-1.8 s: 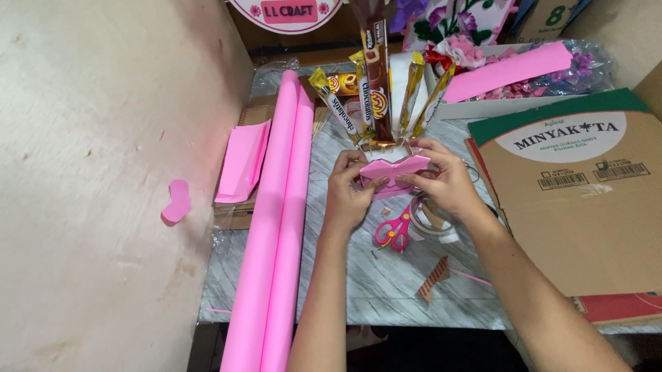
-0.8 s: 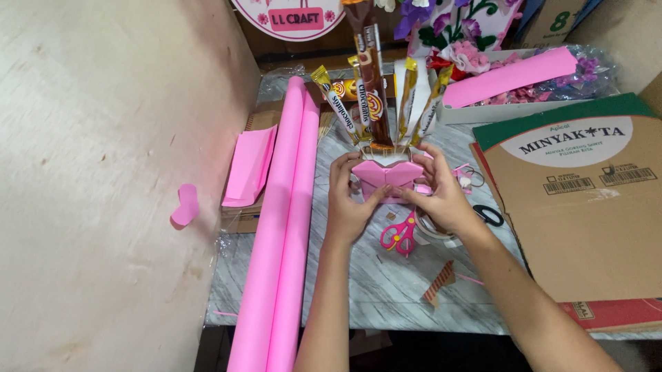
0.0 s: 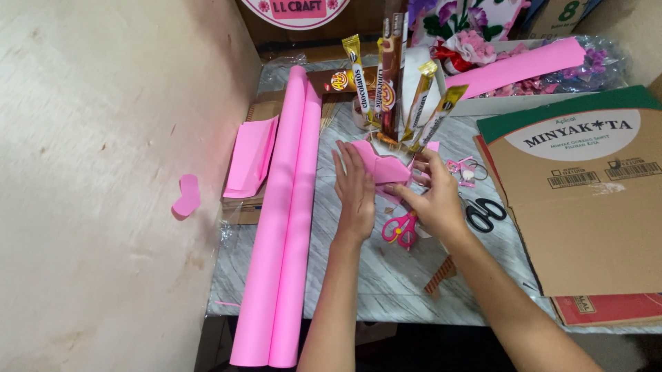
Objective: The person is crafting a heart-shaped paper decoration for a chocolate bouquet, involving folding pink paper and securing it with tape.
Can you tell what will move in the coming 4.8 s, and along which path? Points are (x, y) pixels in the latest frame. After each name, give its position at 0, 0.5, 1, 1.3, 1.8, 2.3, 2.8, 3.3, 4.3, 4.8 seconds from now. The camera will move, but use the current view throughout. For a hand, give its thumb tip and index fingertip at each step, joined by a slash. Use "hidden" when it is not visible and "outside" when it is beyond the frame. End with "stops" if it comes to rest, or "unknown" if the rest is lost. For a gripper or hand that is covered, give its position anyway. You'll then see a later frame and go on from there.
left hand: (370, 173)/(350, 141) (393, 187)/(356, 148) (383, 176)/(356, 151) (386, 173)/(363, 149) (389, 170)/(365, 150) (369, 165)/(365, 149) (387, 175)/(363, 152) (394, 183)/(364, 155) (386, 173)/(359, 150) (367, 152)/(364, 152)
right hand: (390, 188)/(414, 152) (397, 184)/(397, 149) (386, 169)/(394, 148) (385, 162)/(395, 142) (379, 159)/(392, 140) (385, 162)/(391, 143) (395, 165)/(387, 153) stops

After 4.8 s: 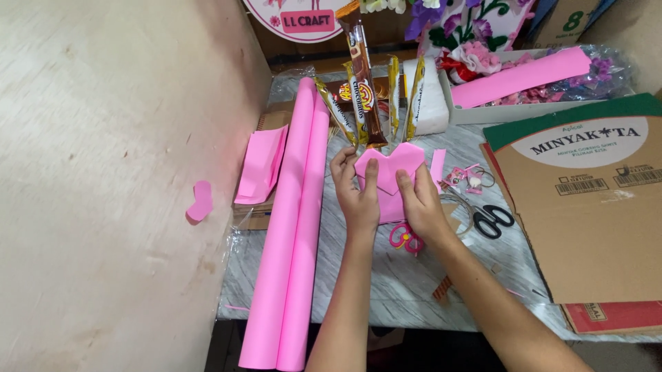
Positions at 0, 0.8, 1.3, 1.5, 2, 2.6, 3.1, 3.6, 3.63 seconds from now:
chocolate bouquet in pink paper heart box: (388, 162) (387, 166) (387, 173) (387, 175) stops
left hand: (374, 159)/(371, 160) (376, 156)/(375, 158) (374, 169)/(376, 170) (373, 172)/(376, 174) (389, 180)/(379, 174) (388, 184)/(380, 179) (396, 200)/(372, 172) (404, 210)/(372, 177) (404, 209)/(373, 177)
right hand: (399, 171)/(396, 163) (388, 178)/(398, 156) (394, 163)/(398, 156) (393, 164)/(398, 165) (388, 176)/(395, 163) (392, 182)/(397, 168) (401, 184)/(404, 162) (415, 170)/(415, 154) (421, 167)/(420, 153)

